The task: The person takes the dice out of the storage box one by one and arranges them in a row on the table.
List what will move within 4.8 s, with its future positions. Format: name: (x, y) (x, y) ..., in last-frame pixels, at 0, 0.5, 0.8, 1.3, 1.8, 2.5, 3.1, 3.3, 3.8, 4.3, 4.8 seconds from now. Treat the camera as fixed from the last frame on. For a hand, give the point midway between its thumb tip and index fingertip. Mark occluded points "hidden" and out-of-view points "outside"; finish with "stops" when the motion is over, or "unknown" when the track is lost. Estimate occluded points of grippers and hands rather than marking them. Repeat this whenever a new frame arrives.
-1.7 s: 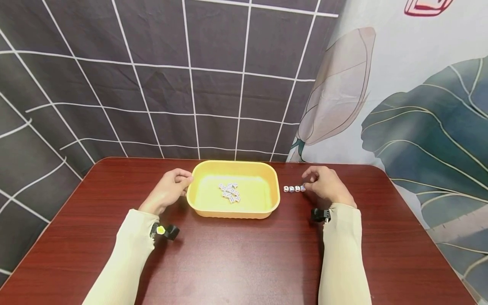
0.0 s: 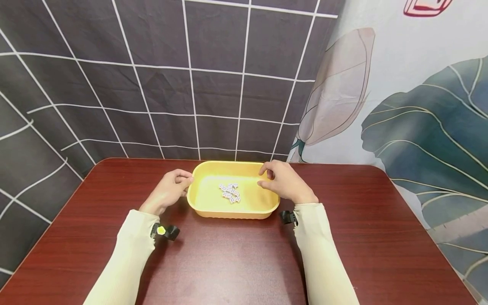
small white die: (238, 200) (238, 200) (238, 200) (238, 199) (239, 196) (240, 194) (247, 187) (248, 185) (254, 180) (262, 176) (273, 173)
right hand: (263, 181) (251, 189) (246, 196) (243, 202) (245, 199) (244, 197) (250, 191) (252, 190) (258, 185) (266, 181) (278, 177)

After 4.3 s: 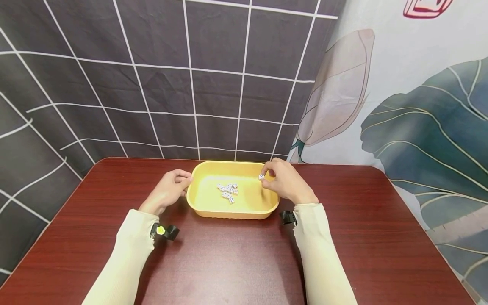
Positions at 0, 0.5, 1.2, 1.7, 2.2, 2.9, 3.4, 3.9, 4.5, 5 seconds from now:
small white die: (262, 176) (273, 173) (286, 172) (296, 173) (305, 176) (309, 184) (309, 188) stops
right hand: (266, 181) (278, 177) (293, 176) (303, 176) (312, 180) (315, 187) (314, 191) (314, 189) (309, 181) (296, 175)

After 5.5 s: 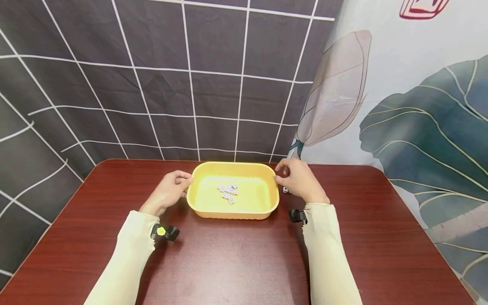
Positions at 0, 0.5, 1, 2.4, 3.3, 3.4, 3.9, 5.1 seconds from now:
small white die: (232, 201) (232, 201) (232, 201) (237, 195) (245, 187) (246, 185) (252, 179) (277, 173)
right hand: (279, 175) (260, 181) (247, 189) (242, 199) (248, 190) (250, 188) (256, 183) (281, 177)

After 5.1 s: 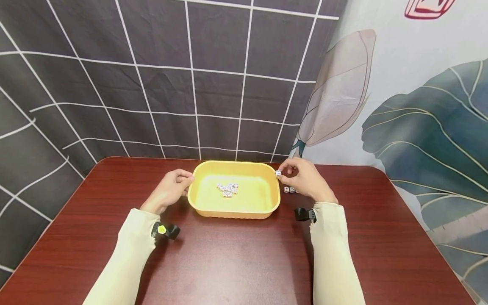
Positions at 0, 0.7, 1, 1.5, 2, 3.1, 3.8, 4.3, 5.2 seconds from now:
small white die: (278, 173) (294, 173) (301, 173) (310, 176) (315, 181) (315, 188) stops
right hand: (283, 177) (300, 176) (308, 177) (316, 181) (321, 184) (320, 190) (315, 181) (300, 174) (270, 174)

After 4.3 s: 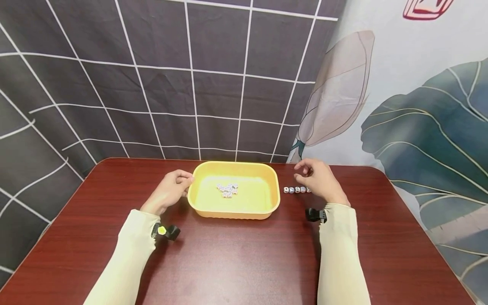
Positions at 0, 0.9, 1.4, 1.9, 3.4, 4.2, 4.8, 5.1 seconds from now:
small white die: (234, 192) (234, 192) (234, 192) (234, 192) (236, 191) (242, 185) (250, 181) (255, 179)
right hand: (300, 174) (269, 174) (252, 181) (244, 188) (240, 194) (245, 189) (254, 185) (259, 183)

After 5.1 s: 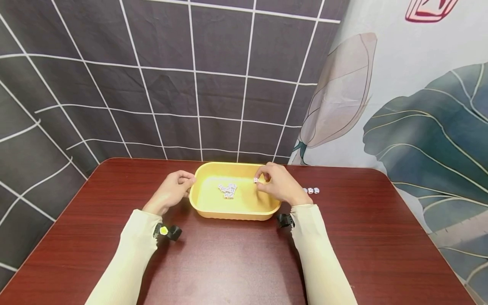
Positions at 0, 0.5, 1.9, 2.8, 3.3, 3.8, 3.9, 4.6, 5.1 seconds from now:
small white die: (256, 180) (265, 176) (297, 173) (314, 175) (321, 180) (324, 186) (323, 187) (321, 190) (321, 191)
right hand: (260, 184) (271, 181) (303, 176) (320, 179) (326, 183) (329, 189) (328, 190) (326, 191) (323, 182)

